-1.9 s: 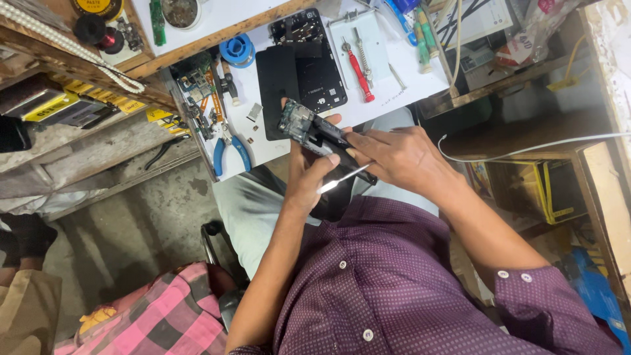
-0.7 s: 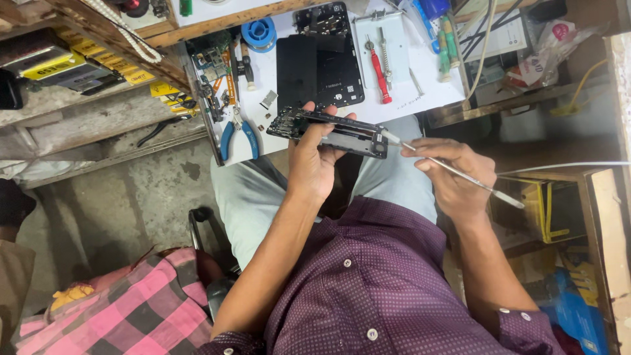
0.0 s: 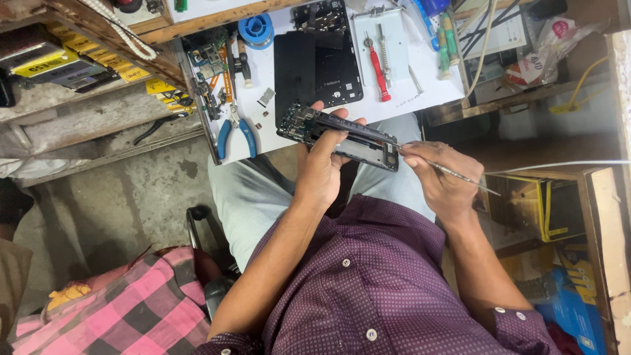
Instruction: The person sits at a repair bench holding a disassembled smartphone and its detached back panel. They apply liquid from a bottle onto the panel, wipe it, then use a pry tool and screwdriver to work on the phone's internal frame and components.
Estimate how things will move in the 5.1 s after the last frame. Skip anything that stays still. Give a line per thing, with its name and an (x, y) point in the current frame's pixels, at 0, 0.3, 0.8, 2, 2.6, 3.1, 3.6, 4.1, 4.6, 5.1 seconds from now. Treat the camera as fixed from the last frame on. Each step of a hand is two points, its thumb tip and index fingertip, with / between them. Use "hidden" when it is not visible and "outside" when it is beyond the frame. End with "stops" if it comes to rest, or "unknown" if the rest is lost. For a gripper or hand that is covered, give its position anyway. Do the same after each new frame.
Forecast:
opened smartphone with exposed battery: (337, 136) (337, 136) (338, 138) (344, 145) (343, 147) (335, 145) (339, 147) stops
thin metal pry tool: (444, 169) (435, 182) (437, 183) (468, 166) (471, 170) (453, 189) (429, 215) (455, 189) (452, 194) (426, 200)
left hand: (339, 131)/(322, 103) (338, 130)/(320, 102) (340, 133)/(325, 103) (335, 140)/(335, 98) (336, 140)/(336, 99) (329, 145)/(303, 87) (330, 144)/(309, 94) (334, 147)/(317, 95) (331, 143)/(316, 97) (331, 149)/(309, 90)
right hand: (405, 152)/(409, 146) (397, 160)/(403, 153) (402, 164)/(404, 155) (476, 160)/(469, 158) (459, 164)/(450, 161) (425, 171)/(424, 167) (400, 184)/(403, 183) (414, 172)/(414, 168) (412, 173)/(412, 168) (408, 176)/(409, 183)

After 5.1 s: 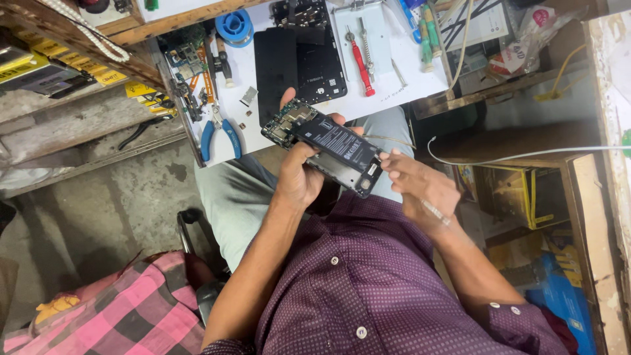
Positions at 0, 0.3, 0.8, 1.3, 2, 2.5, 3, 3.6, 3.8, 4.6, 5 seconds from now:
opened smartphone with exposed battery: (323, 147) (315, 147) (287, 117) (283, 129) (272, 132) (281, 135) (290, 130) (311, 117) (317, 132) (357, 193) (360, 192)
thin metal pry tool: (414, 193) (425, 153) (396, 163) (403, 140) (433, 144) (412, 116) (416, 116) (414, 107) (424, 109) (436, 152) (433, 155)
left hand: (318, 146)/(292, 88) (307, 145)/(285, 84) (273, 120)/(241, 67) (263, 120)/(245, 71) (243, 122)/(236, 81) (252, 125)/(232, 80) (276, 130)/(234, 78) (260, 122)/(256, 81) (257, 112)/(264, 98) (346, 182)/(359, 165) (379, 217)/(362, 156)
right hand: (395, 170)/(397, 177) (388, 156)/(386, 155) (360, 141)/(365, 136) (360, 139)/(359, 131) (404, 140)/(394, 133) (392, 113)/(390, 114) (392, 113)/(393, 112) (409, 99)/(400, 99) (411, 104)/(403, 103) (422, 149)/(417, 151) (413, 155)/(411, 155)

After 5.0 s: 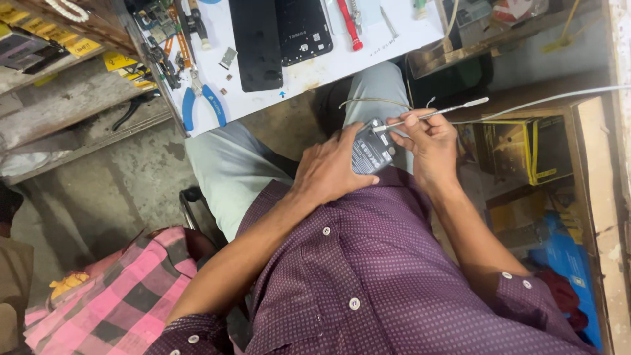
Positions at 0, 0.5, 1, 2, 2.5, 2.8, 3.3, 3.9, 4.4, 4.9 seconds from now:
opened smartphone with exposed battery: (355, 158) (357, 164) (358, 167) (359, 172) (356, 171) (358, 170) (359, 171) (357, 173) (358, 178) (357, 181)
thin metal pry tool: (431, 114) (416, 123) (416, 126) (441, 151) (439, 147) (436, 130) (434, 123) (442, 142) (447, 171) (455, 166)
left hand: (375, 183)/(356, 120) (371, 190)/(357, 127) (373, 191)/(359, 129) (370, 194)/(360, 136) (370, 194)/(356, 137) (371, 195)/(358, 136) (372, 196)/(363, 136) (378, 202)/(372, 149) (374, 202)/(388, 162) (372, 202)/(387, 168)
right hand: (410, 116)/(408, 116) (408, 118)/(403, 122) (408, 122)/(403, 125) (414, 145)/(413, 142) (409, 144)/(409, 142) (409, 132)/(407, 135) (413, 127)/(409, 134) (419, 144)/(416, 147) (428, 164)/(424, 166) (425, 165)/(420, 165)

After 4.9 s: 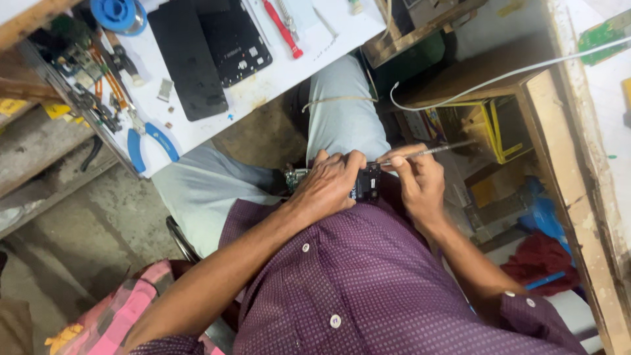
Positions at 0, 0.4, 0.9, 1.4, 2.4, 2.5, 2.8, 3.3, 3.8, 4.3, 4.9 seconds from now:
opened smartphone with exposed battery: (333, 182) (334, 183) (335, 185) (335, 186) (342, 182) (342, 181) (252, 76) (205, 41) (209, 41) (211, 31) (205, 22)
thin metal pry tool: (426, 152) (414, 135) (406, 137) (425, 158) (423, 152) (423, 148) (372, 48) (315, 37) (323, 57) (320, 44) (315, 34)
left hand: (352, 201)/(360, 165) (353, 200)/(361, 164) (350, 207)/(348, 173) (350, 206)/(349, 175) (325, 183)/(310, 166) (322, 179)/(309, 166) (229, 70)/(200, 50) (188, 29)/(135, 4) (225, 32)/outside (239, 24)/outside (215, 10)/outside
right hand: (397, 156)/(392, 156) (387, 149)/(385, 148) (389, 147)/(387, 153) (396, 166)/(393, 165) (400, 158)/(395, 162) (396, 156)/(392, 159) (326, 54)/(321, 56) (272, 32)/(270, 31) (277, 51)/(273, 49) (276, 41)/(273, 41) (276, 28)/(274, 28)

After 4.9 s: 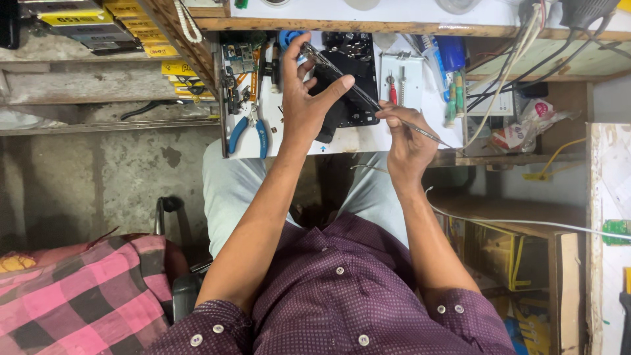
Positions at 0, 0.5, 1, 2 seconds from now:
thin metal pry tool: (414, 127) (431, 115) (431, 114) (407, 153)
left hand: (357, 77)/(311, 26) (362, 83)/(305, 25) (366, 95)/(295, 20) (351, 89)/(290, 23)
right hand: (389, 109)/(386, 108) (399, 101)/(390, 102) (397, 104)/(387, 103) (382, 129)/(378, 124)

